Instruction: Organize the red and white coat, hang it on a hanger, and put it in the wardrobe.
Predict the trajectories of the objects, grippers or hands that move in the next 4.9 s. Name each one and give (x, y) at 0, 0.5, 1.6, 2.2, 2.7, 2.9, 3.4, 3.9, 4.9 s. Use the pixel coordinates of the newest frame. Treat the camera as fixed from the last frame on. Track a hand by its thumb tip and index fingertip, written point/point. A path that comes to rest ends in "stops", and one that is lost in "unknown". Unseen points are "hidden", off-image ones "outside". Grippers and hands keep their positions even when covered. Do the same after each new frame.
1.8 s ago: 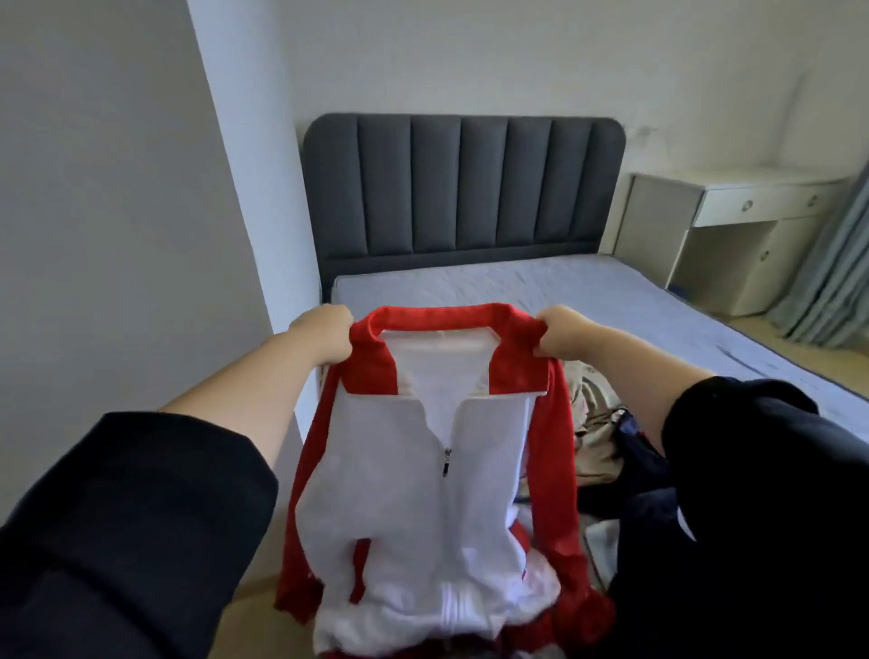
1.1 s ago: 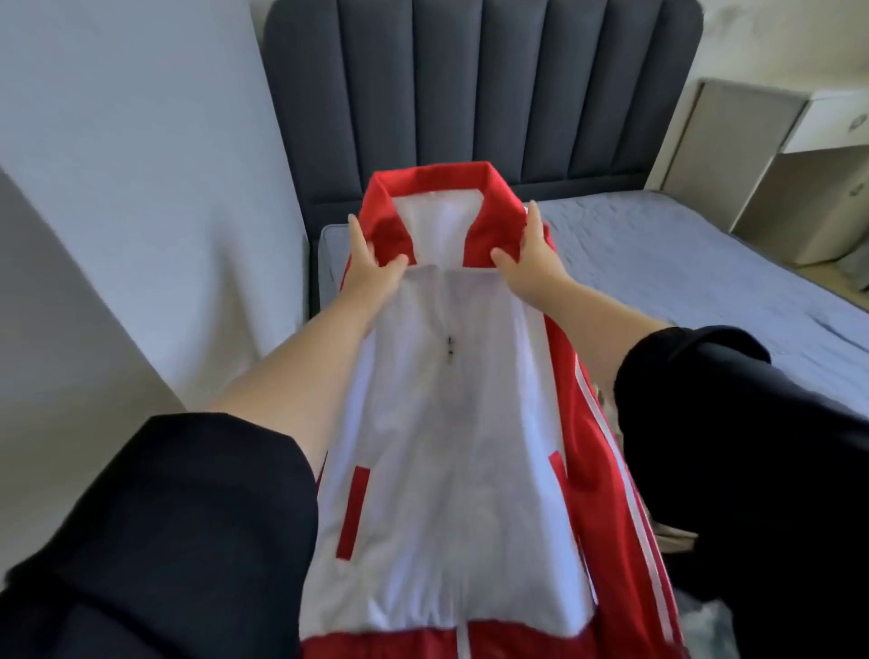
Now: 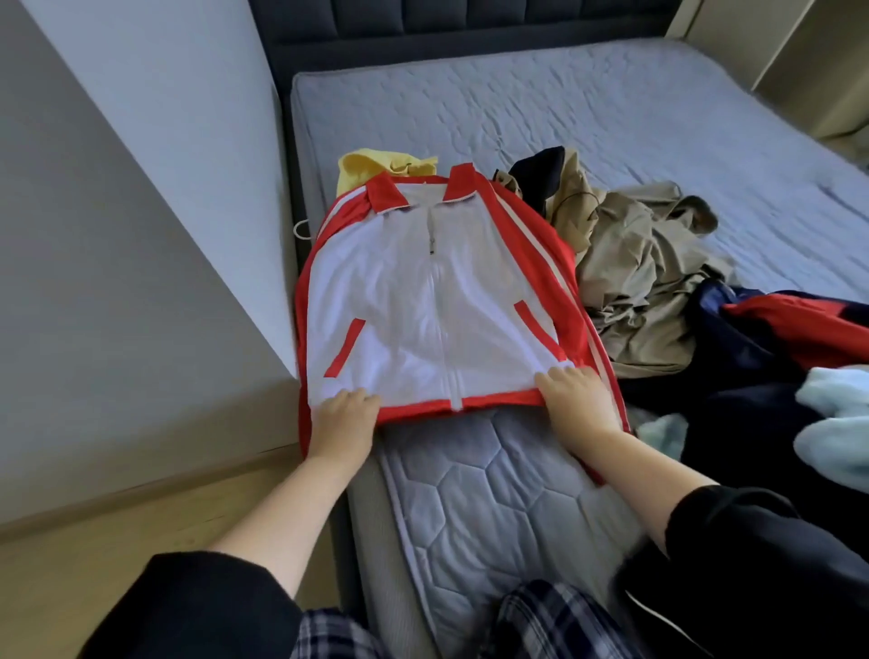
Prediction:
red and white zip jacket: (441, 306) (458, 380) (429, 342) (437, 331) (437, 330) (442, 334) (458, 345) (453, 338) (455, 359)
pale pink wire hanger: (304, 231) (304, 231) (304, 231) (304, 231) (304, 231) (334, 180) (342, 146) (339, 86) (430, 121)
left hand: (352, 420)/(371, 411) (424, 505)/(405, 512) (357, 288)/(361, 280) (366, 283)/(366, 292) (370, 301)/(370, 312) (380, 291)/(372, 297) (351, 235)/(355, 243) (328, 180)/(336, 194) (429, 268)/(434, 276)
right hand: (557, 394)/(544, 389) (532, 518)/(553, 499) (408, 316)/(414, 289) (412, 312)/(417, 297) (421, 292)/(418, 294) (439, 296)/(437, 302) (452, 313)/(445, 305) (441, 315)/(444, 303) (462, 218)/(455, 214)

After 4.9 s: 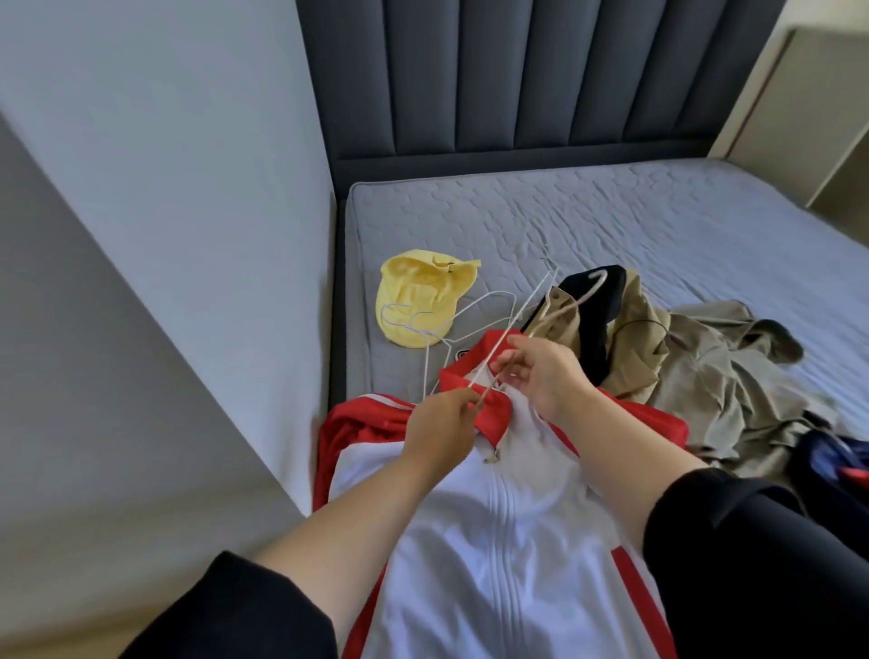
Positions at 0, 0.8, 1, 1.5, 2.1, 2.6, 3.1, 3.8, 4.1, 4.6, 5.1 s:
red and white zip jacket: (500, 523) (501, 506) (506, 502) (531, 617) outside outside outside outside outside outside outside
pale pink wire hanger: (523, 333) (588, 378) (621, 389) (615, 334) (555, 475) (752, 534) outside hidden hidden outside outside
left hand: (473, 402)/(478, 410) (473, 380)/(469, 384) (468, 357)/(478, 348) (490, 363)/(536, 351) (585, 504)/(627, 470) (520, 389)/(557, 408) (665, 334)/(614, 305) (718, 4)/(632, 143) (581, 37)/(510, 140) (280, 65)/(288, 121) (639, 150)/(583, 200)
right hand: (514, 348)/(506, 344) (562, 386)/(571, 409) (595, 372)/(601, 405) (589, 379)/(557, 315) (582, 487)/(522, 453) (632, 481)/(677, 495) outside unknown

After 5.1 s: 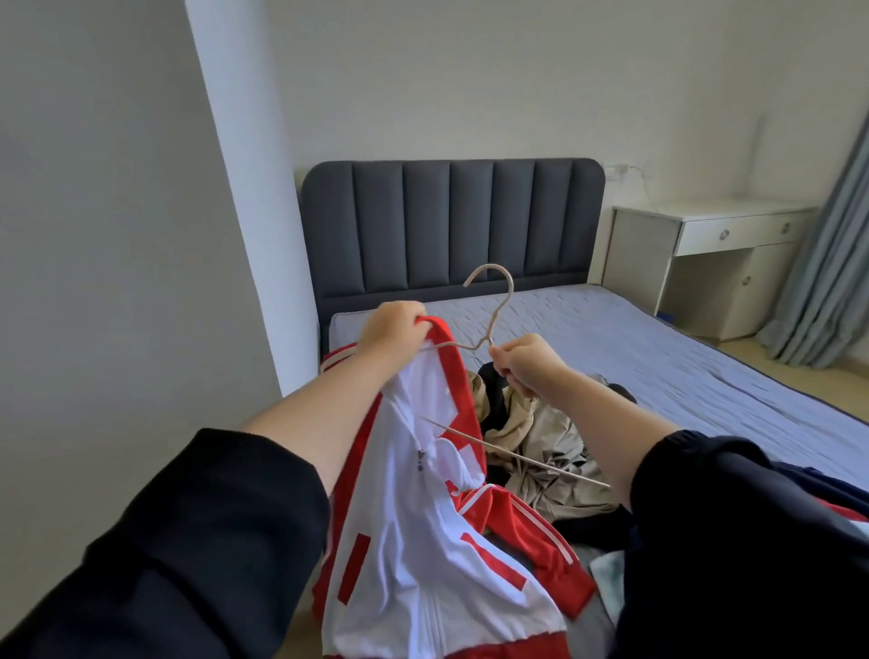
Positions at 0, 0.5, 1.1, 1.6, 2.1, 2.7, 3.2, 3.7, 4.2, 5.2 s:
red and white zip jacket: (432, 510) (432, 483) (437, 499) (447, 509) (443, 516) (450, 503) (462, 466) (463, 452) (455, 395) (462, 374)
pale pink wire hanger: (478, 380) (471, 330) (461, 311) (394, 365) (424, 386) (418, 341) (418, 302) (431, 287) (423, 215) (457, 174)
left hand: (421, 317)/(416, 326) (454, 283)/(439, 295) (433, 292)/(431, 311) (353, 346)/(349, 351) (398, 360)/(395, 360) (386, 314)/(386, 328) (383, 277)/(390, 295) (394, 266)/(398, 279) (396, 191)/(402, 204) (366, 163)/(355, 170)
right hand: (493, 349)/(508, 371) (489, 286)/(494, 301) (491, 433)/(494, 436) (554, 398)/(550, 387) (529, 364)/(531, 358) (512, 333)/(509, 332) (493, 270)/(491, 284) (524, 263)/(536, 284) (498, 186)/(509, 188) (589, 166)/(586, 199)

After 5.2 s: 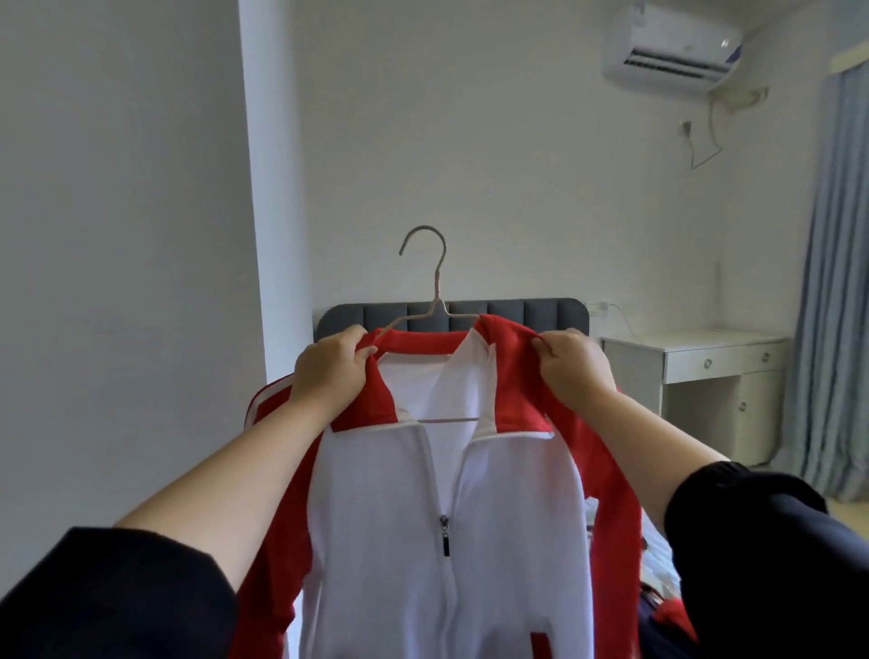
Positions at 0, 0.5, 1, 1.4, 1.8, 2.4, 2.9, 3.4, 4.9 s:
red and white zip jacket: (444, 516) (435, 517) (432, 525) (401, 540) (397, 542) (437, 514) (461, 523) outside outside
pale pink wire hanger: (439, 347) (445, 352) (428, 354) (423, 367) (418, 375) (435, 329) (462, 335) (464, 505) (448, 540)
left hand: (369, 340)/(361, 344) (372, 354)/(365, 361) (364, 360)/(358, 364) (354, 360)/(348, 358) (348, 367)/(340, 369) (362, 328)/(347, 335) (390, 337)/(372, 342) (417, 497)/(411, 493) outside
right hand: (540, 340)/(541, 364) (509, 351)/(517, 365) (509, 346)/(500, 337) (526, 363)/(522, 377) (478, 399)/(476, 394) (508, 318)/(521, 341) (541, 331)/(545, 345) (513, 498)/(522, 513) (462, 580)/(457, 577)

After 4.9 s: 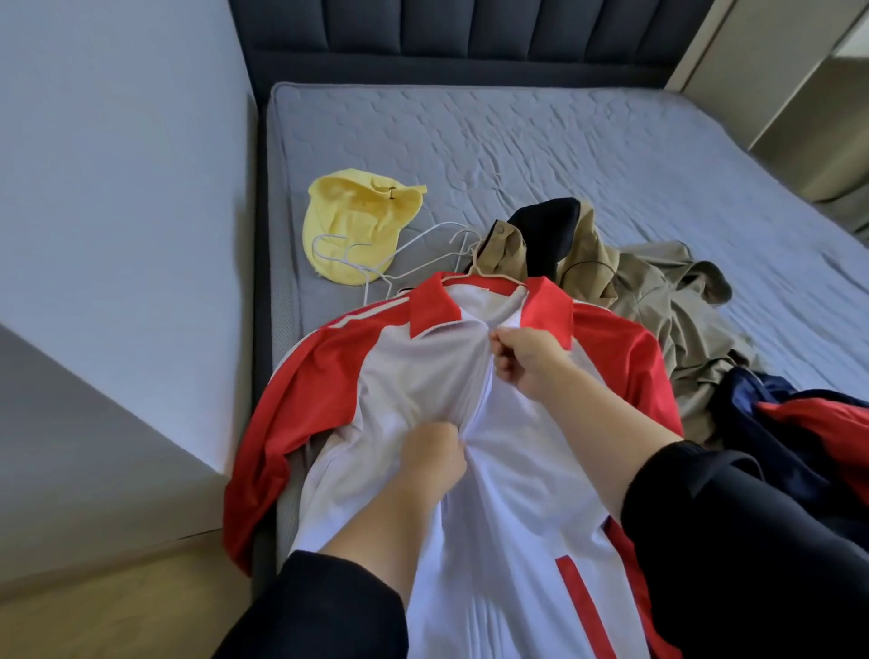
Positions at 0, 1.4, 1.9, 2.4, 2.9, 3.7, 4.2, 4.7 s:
red and white zip jacket: (468, 469) (475, 447) (468, 447) (511, 480) outside hidden hidden hidden
pale pink wire hanger: (478, 280) hidden hidden (503, 189) hidden hidden hidden hidden
left hand: (459, 433)/(447, 441) (466, 393)/(458, 410) (434, 385)/(450, 376) (440, 171)/(408, 138) unknown
right hand: (494, 341)/(489, 341) (542, 313)/(545, 314) (558, 309)/(554, 332) (733, 188)/(774, 233) unknown

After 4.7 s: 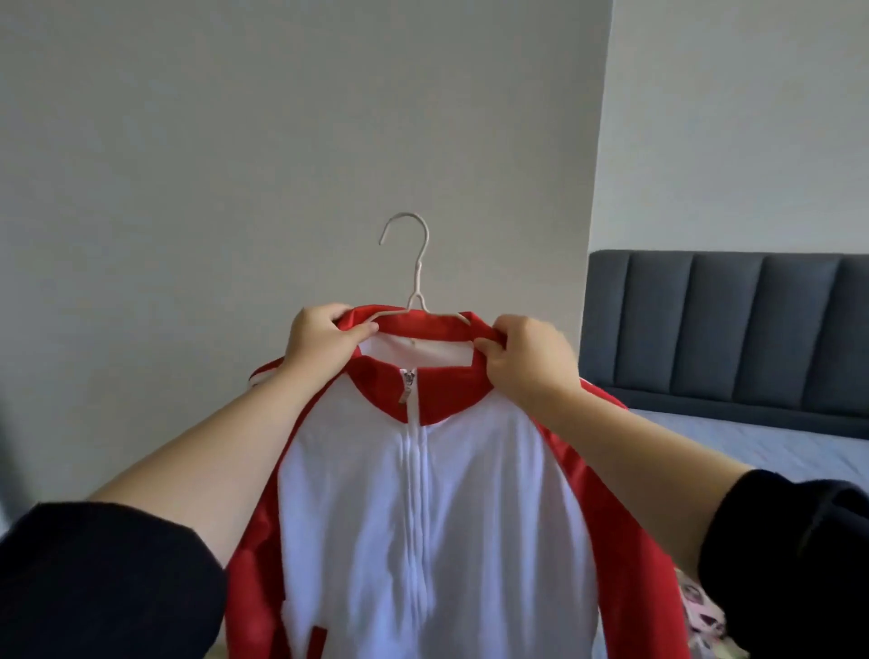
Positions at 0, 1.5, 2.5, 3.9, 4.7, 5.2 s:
red and white zip jacket: (428, 503) outside hidden hidden hidden hidden
pale pink wire hanger: (417, 315) outside hidden hidden hidden hidden
left hand: (375, 325)/(367, 331) outside unknown
right hand: (483, 338)/(498, 352) outside unknown

